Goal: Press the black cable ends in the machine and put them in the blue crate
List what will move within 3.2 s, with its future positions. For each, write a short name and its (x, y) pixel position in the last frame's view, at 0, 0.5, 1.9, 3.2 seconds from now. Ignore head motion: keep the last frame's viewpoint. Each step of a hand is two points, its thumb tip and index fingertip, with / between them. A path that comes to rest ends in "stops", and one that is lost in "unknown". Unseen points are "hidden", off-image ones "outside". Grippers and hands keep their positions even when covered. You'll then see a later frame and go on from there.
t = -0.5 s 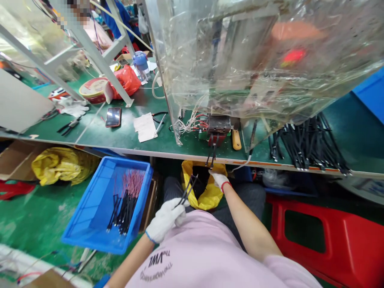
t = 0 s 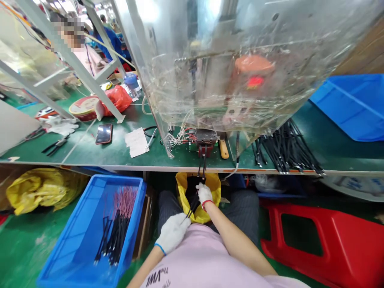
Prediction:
bunch of black cables with pink wire ends: (193, 207) (152, 202) (184, 181) (182, 195)
pair of black cables: hidden hidden (352, 75) (208, 173)
left hand: (187, 219)/(188, 228) (157, 223)/(157, 206) (205, 193)/(208, 197) (193, 191)/(195, 191)

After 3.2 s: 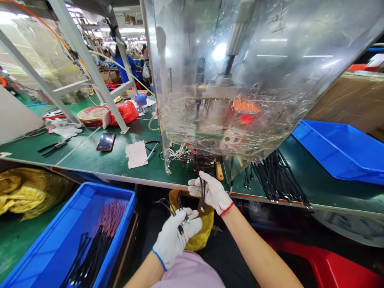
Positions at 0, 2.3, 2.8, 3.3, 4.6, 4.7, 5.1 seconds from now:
bunch of black cables with pink wire ends: (174, 213) hidden hidden (178, 188) (172, 213) (170, 218) (175, 217)
pair of black cables: (203, 193) (194, 190) (194, 190) (193, 189) (194, 199) (188, 213) (183, 208)
pair of black cables: hidden hidden hidden hidden (234, 187) (208, 210) (200, 200)

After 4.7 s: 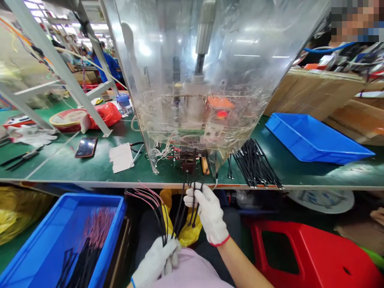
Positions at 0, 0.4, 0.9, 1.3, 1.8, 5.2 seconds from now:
bunch of black cables with pink wire ends: (161, 218) (165, 215) (164, 210) (161, 214) (160, 216) (137, 221)
pair of black cables: (196, 203) (188, 195) (188, 188) (187, 186) (186, 185) (183, 189)
left hand: (178, 238)/(178, 249) (178, 214)/(181, 218) (175, 205)/(180, 205) (173, 209)/(177, 209) (172, 212)/(176, 214) (148, 229)/(153, 209)
right hand: (194, 191)/(193, 187) (185, 179)/(185, 177) (186, 171)/(183, 181) (186, 167)/(183, 176) (187, 170)/(181, 178) unknown

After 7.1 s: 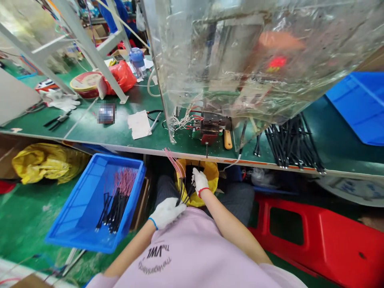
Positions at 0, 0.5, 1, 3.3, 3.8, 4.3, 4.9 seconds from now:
bunch of black cables with pink wire ends: (182, 187) (186, 184) (164, 187) hidden hidden (120, 200) (120, 200)
pair of black cables: (191, 189) (185, 189) (178, 189) hidden hidden hidden hidden
pair of black cables: hidden hidden hidden (325, 117) outside (207, 178) (210, 163)
left hand: (185, 205)/(182, 214) (178, 203)/(174, 214) (175, 201)/(175, 205) unknown

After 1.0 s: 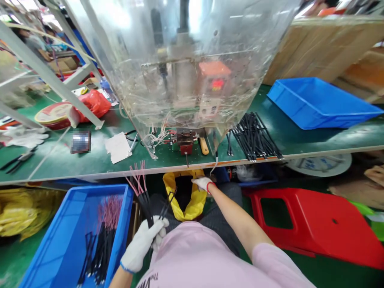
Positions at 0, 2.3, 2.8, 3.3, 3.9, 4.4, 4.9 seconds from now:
bunch of black cables with pink wire ends: (147, 208) hidden hidden (99, 237) stops
pair of black cables: hidden (268, 116) (325, 74) (191, 187) (191, 171) (191, 168) (189, 168)
right hand: (191, 180)/(194, 179) (261, 121)/(263, 122) (309, 92)/(302, 90) (186, 178)/(187, 177) (183, 154)/(184, 165) (183, 151)/(182, 159) (183, 151)/(181, 159)

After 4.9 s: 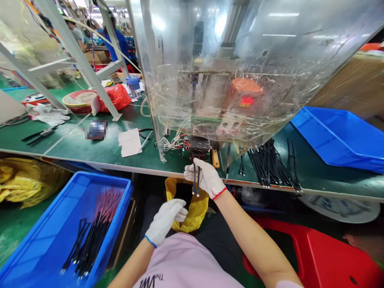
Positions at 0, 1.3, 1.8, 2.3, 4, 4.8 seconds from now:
pair of black cables: (196, 178) (195, 177) (195, 177) (196, 174) (182, 219) (179, 194)
pair of black cables: (293, 164) hidden outside (249, 202) (196, 197) (196, 179)
left hand: (182, 203)/(184, 204) (186, 191)/(184, 188) (191, 169)/(187, 163) (204, 182)/(202, 179) (180, 212)/(181, 218) (182, 196)/(187, 198)

